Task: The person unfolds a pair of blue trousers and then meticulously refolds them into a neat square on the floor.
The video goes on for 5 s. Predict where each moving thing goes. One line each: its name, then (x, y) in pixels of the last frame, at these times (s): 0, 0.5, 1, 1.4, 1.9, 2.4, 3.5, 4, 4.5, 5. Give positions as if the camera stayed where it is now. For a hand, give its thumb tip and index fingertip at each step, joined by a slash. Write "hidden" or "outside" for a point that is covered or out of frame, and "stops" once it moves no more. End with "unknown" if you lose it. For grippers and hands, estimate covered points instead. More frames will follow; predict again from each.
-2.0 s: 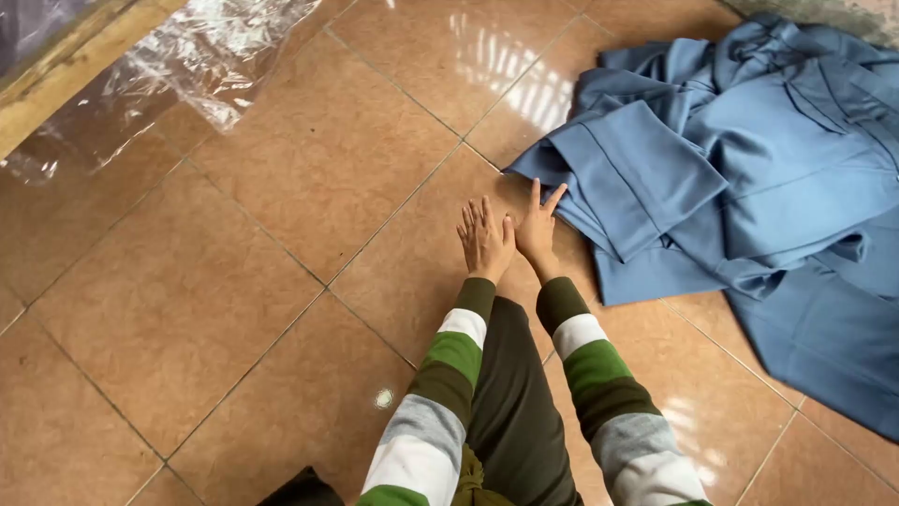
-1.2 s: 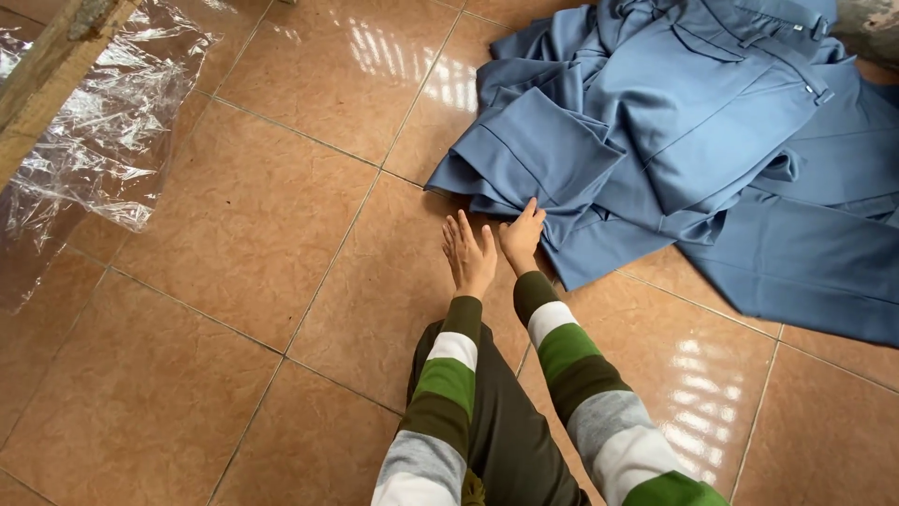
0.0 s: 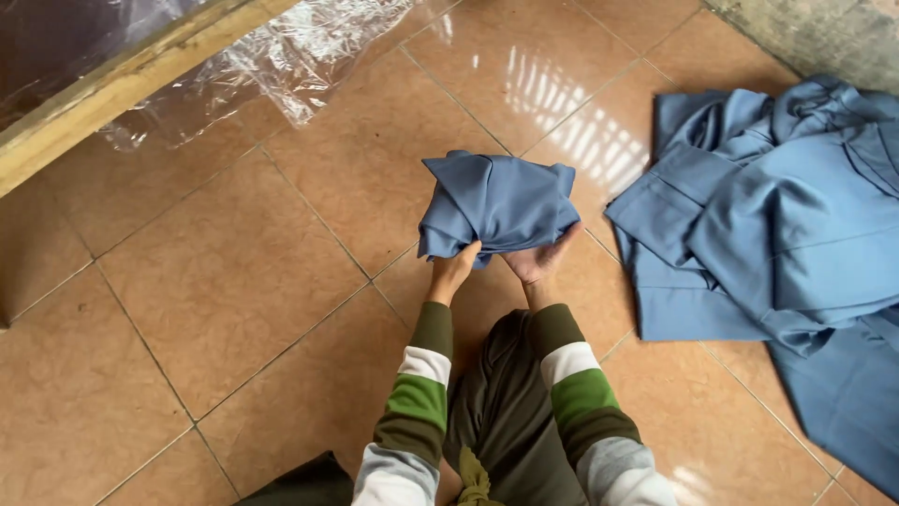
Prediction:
blue trousers: (499, 204) (375, 257) (261, 330) (172, 378) (128, 413) (124, 383) (165, 440) (188, 466) outside (136, 468)
left hand: (483, 245)/(474, 224) (361, 282)/(351, 279) (274, 291)/(243, 296) (250, 290)/(235, 288) (277, 302)/(254, 281) (333, 310)/(320, 295) (269, 313)/(285, 309) (307, 318)/(299, 296) (290, 316)/(285, 315) (267, 285)/(265, 270)
right hand: (530, 212)/(515, 219) (461, 219)/(453, 212) (359, 265)/(354, 246) (308, 364)/(294, 288) (291, 362)/(280, 299) (320, 249)/(330, 246) (398, 229)/(326, 254) (348, 285)/(335, 274) (345, 293)/(311, 286) (299, 284)/(296, 269)

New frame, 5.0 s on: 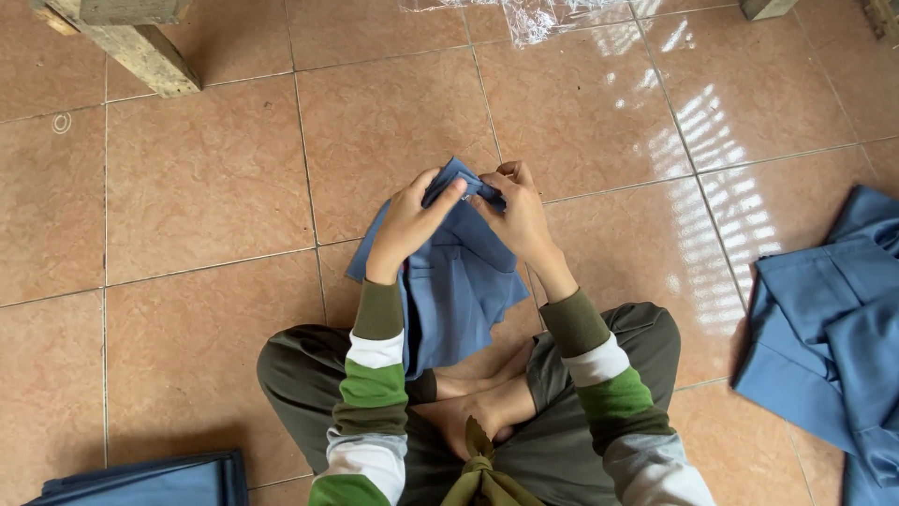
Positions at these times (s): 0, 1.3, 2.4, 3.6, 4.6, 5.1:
blue trousers: (452, 274) (474, 158) (463, 209) (405, 219) (372, 222) (384, 225)
left hand: (468, 186)/(453, 172) (299, 116)/(294, 114) (438, 266)/(407, 236) (425, 267)/(393, 243) (425, 266)/(377, 251) (435, 277)/(386, 254)
right hand: (478, 201)/(481, 186) (650, 106)/(639, 91) (508, 272)/(505, 258) (500, 265)/(500, 262) (474, 194)/(495, 182) (505, 210)/(519, 192)

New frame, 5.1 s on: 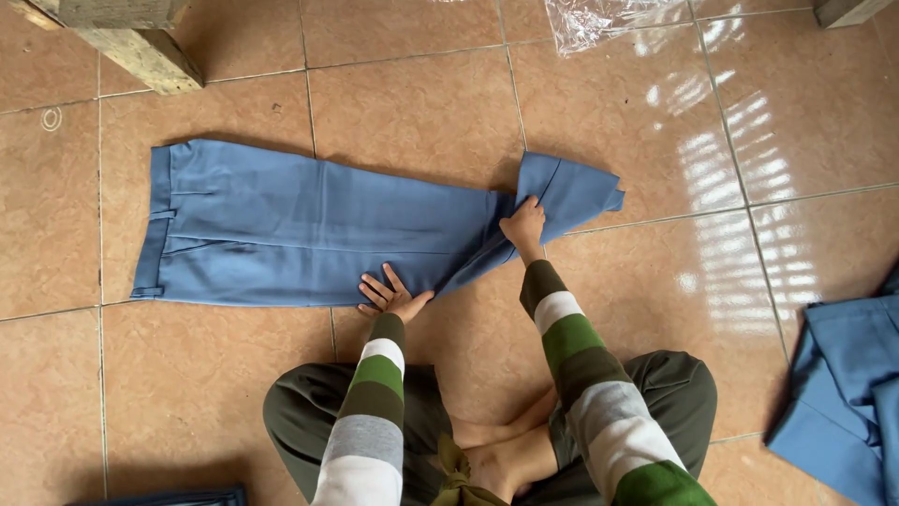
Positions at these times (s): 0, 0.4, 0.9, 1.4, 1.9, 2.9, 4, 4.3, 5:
blue trousers: (379, 232) (383, 234) (388, 242) (390, 245) (384, 246) (400, 248) stops
left hand: (432, 290)/(381, 263) (436, 294)/(382, 265) (437, 296)/(381, 268) (435, 294)/(382, 268) (436, 303)/(434, 297) (450, 311)/(447, 309) (435, 312)/(431, 297) (373, 295)/(342, 269) (382, 265)/(327, 237)
right hand: (512, 221)/(528, 202) (572, 249)/(582, 256) (641, 182)/(632, 195) (647, 260)/(647, 280) (634, 265)/(646, 271) (658, 277)/(665, 273) (654, 285)/(668, 283) (660, 279)/(664, 279) (465, 267)/(467, 240)

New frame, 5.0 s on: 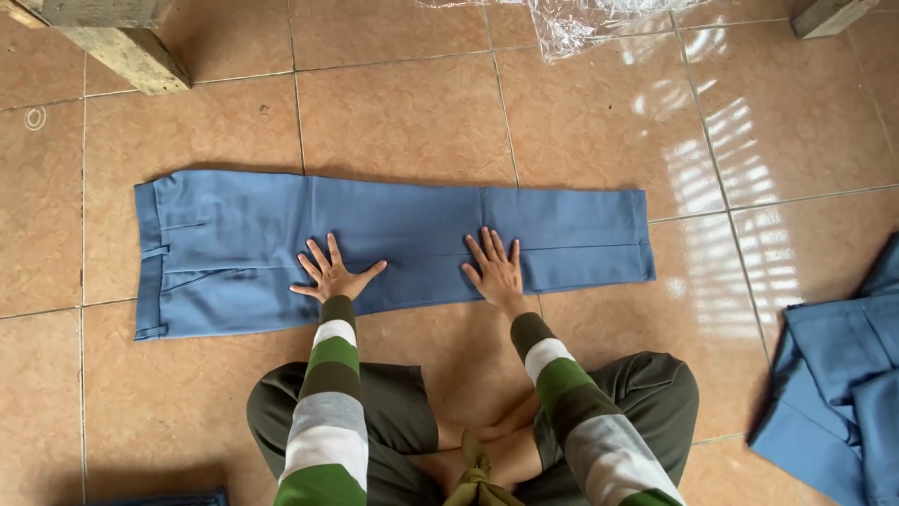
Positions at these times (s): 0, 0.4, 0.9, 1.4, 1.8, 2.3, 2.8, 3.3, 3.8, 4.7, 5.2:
blue trousers: (396, 246) (396, 246) (396, 246) (396, 246) (397, 246) (388, 243) (363, 246) (420, 238) (456, 234) (422, 237) (421, 234)
left hand: (383, 261)/(329, 234) (387, 266)/(331, 234) (392, 273)/(332, 234) (391, 274)/(330, 235) (390, 273)/(329, 233) (390, 271)/(331, 232) (390, 274)/(330, 234) (410, 267)/(378, 237) (411, 272)/(388, 242) stops
right hand: (464, 262)/(467, 236) (584, 239)/(606, 217) (437, 251)/(435, 222) (546, 210)/(566, 189) (637, 236)/(659, 244) (561, 220)/(578, 209) (482, 248)/(499, 222) (544, 238)/(564, 213) (592, 235)/(609, 213) (430, 257)/(451, 226) (473, 248)/(488, 222)

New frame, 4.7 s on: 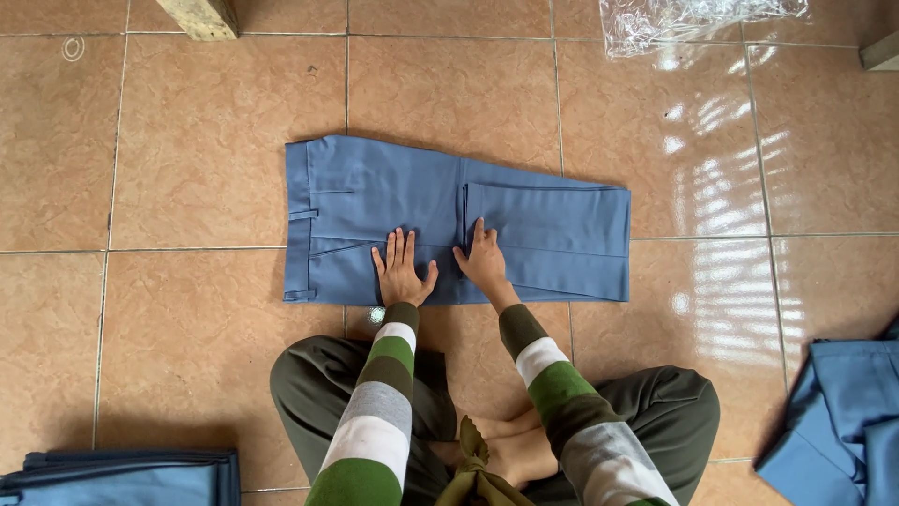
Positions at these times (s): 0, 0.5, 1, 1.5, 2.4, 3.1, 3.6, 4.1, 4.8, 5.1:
blue trousers: (452, 228) (453, 226) (453, 226) (453, 226) (453, 226) (433, 229) (417, 225) (506, 242) (484, 232) (479, 235)
left hand: (432, 263)/(412, 231) (435, 262)/(413, 230) (483, 264)/(482, 233) (485, 264)/(484, 231) (482, 263)/(483, 231) (476, 264)/(475, 235) (388, 258)/(362, 228) (469, 283)/(447, 251) (425, 243)/(410, 232) (398, 238)/(423, 232)
right hand: (457, 249)/(482, 221) (503, 247)/(521, 222) (511, 247)/(524, 221) (598, 235)/(629, 214) (600, 229)/(624, 213) (558, 243)/(573, 225) (502, 264)/(506, 237) (596, 268)/(616, 241) (482, 234)/(490, 221) (433, 260)/(437, 237)

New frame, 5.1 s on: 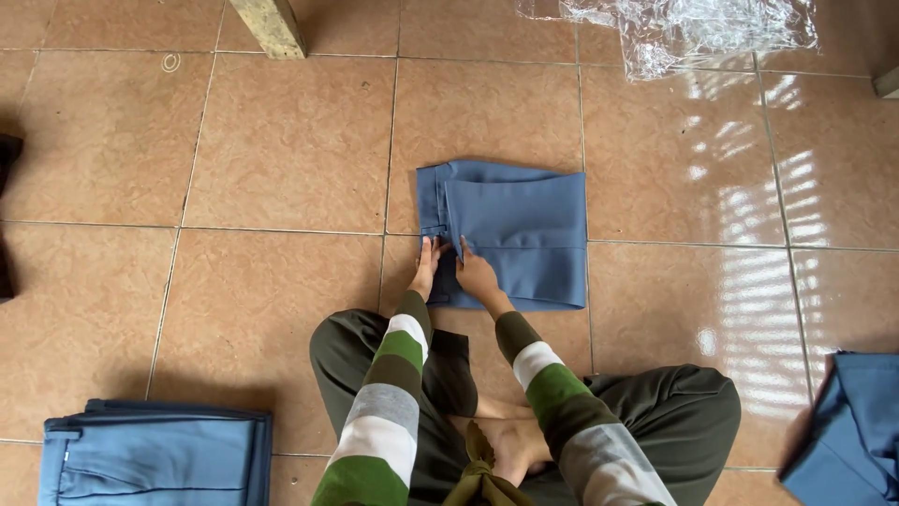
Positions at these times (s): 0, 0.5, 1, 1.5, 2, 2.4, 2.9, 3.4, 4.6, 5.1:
blue trousers: (503, 236) (497, 236) (497, 236) (520, 228) (523, 232) (523, 232) (524, 238) (596, 232) (547, 246) (547, 246)
left hand: (429, 238)/(452, 237) (428, 241)/(421, 241) (426, 251)/(410, 224) (497, 278)/(474, 244) (494, 281)/(467, 251) (509, 288)/(486, 250) (511, 288)/(487, 250) (554, 275)/(547, 264) (529, 271)/(512, 236) (526, 226)/(504, 198)
right hand: (459, 259)/(464, 239) (438, 267)/(444, 243) (522, 264)/(528, 238) (506, 261)/(533, 260) (538, 279)/(554, 257) (521, 265)/(530, 245) (566, 258)/(594, 257) (630, 221)/(635, 216) (549, 262)/(559, 235) (595, 228)/(615, 205)

